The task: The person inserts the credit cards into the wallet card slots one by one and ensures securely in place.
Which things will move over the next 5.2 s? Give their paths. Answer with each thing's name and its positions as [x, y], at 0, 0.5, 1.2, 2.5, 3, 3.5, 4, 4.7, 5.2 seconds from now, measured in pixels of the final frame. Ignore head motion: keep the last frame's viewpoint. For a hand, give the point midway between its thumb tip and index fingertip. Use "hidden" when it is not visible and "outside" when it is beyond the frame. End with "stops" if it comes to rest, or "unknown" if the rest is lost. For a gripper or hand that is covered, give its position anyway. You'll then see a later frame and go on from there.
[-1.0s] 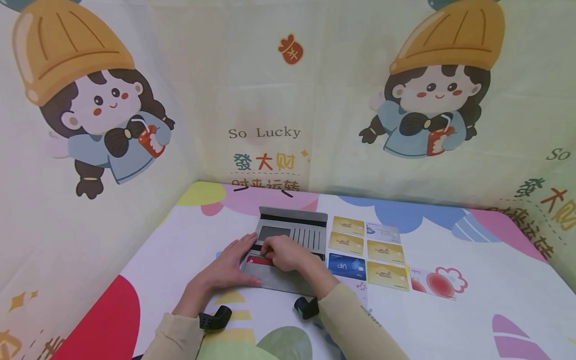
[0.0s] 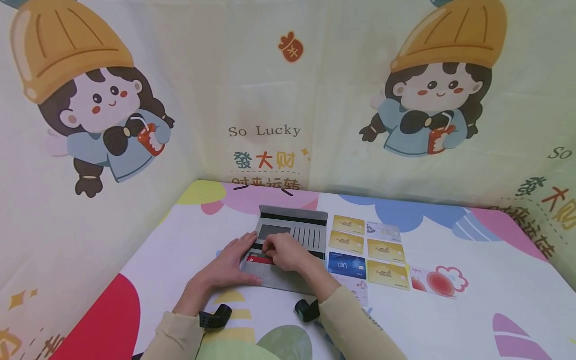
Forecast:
right hand: [263, 256] [263, 256] [261, 255] [274, 241] [295, 241] [315, 245] [332, 265] [342, 286] [341, 292]

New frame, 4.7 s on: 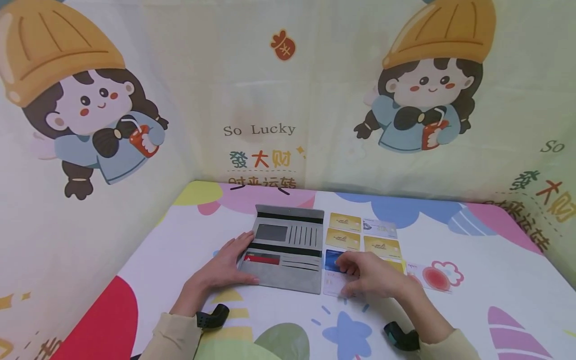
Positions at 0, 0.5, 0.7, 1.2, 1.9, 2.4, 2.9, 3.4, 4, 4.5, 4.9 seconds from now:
pale lilac card: [337, 285] [337, 285] [337, 285] [340, 287] [341, 286] [344, 284] [341, 270] [326, 256] [307, 243] [298, 241] [292, 238]
right hand: [338, 283] [337, 289] [337, 290] [335, 289] [334, 281] [335, 276] [335, 263] [321, 249] [302, 237] [295, 235] [288, 232]

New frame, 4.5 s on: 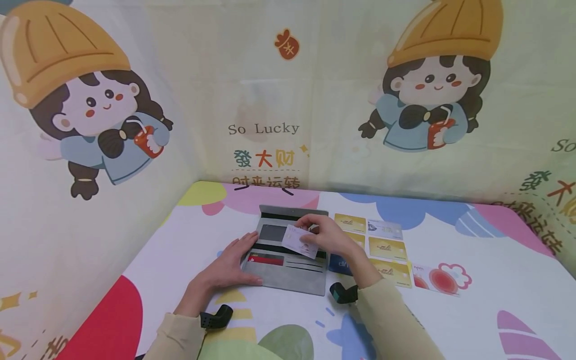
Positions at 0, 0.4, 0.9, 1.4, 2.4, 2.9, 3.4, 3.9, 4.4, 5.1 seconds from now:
pale lilac card: [300, 242] [294, 239] [281, 238] [274, 237] [269, 242] [267, 245] [266, 246] [265, 247] stops
right hand: [298, 236] [291, 232] [279, 231] [273, 230] [267, 237] [264, 240] [263, 242] [262, 244] [262, 245] [262, 250]

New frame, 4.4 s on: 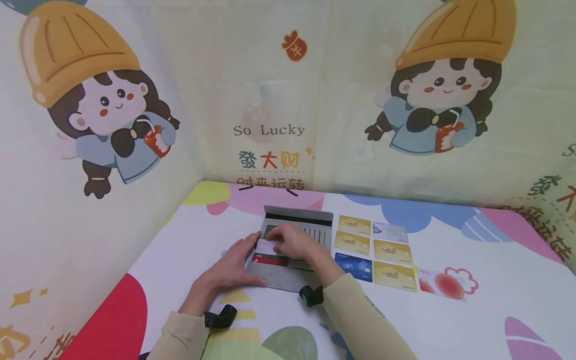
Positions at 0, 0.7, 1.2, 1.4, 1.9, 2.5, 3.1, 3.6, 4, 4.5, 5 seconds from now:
right hand: [268, 245] [267, 250] [266, 252] [267, 252] [269, 252] [271, 253] [271, 248] [276, 247] [287, 244] [302, 242] [322, 246]

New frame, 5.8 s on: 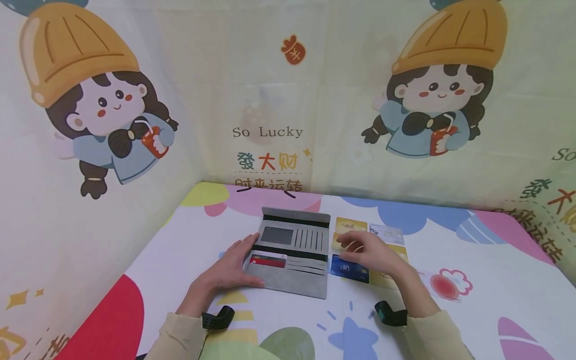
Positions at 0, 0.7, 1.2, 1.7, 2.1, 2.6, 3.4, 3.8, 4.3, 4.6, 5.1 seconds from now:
blue VIP card: [350, 268] [350, 268] [348, 267] [349, 268] [349, 267] [349, 265] [348, 263] [347, 258] [337, 253] [325, 251] [312, 256]
right hand: [339, 251] [344, 263] [345, 270] [346, 271] [345, 269] [346, 262] [348, 257] [348, 252] [337, 246] [325, 244] [310, 250]

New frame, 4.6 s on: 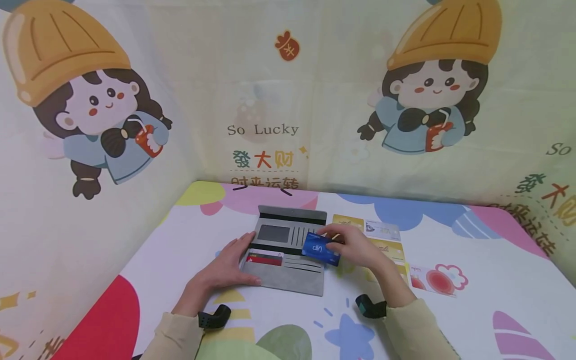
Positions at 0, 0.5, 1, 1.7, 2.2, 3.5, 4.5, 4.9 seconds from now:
blue VIP card: [320, 249] [308, 255] [305, 256] [302, 259] [302, 260] [300, 263] stops
right hand: [321, 241] [307, 248] [303, 250] [301, 254] [302, 255] [300, 263] [298, 269] [297, 271]

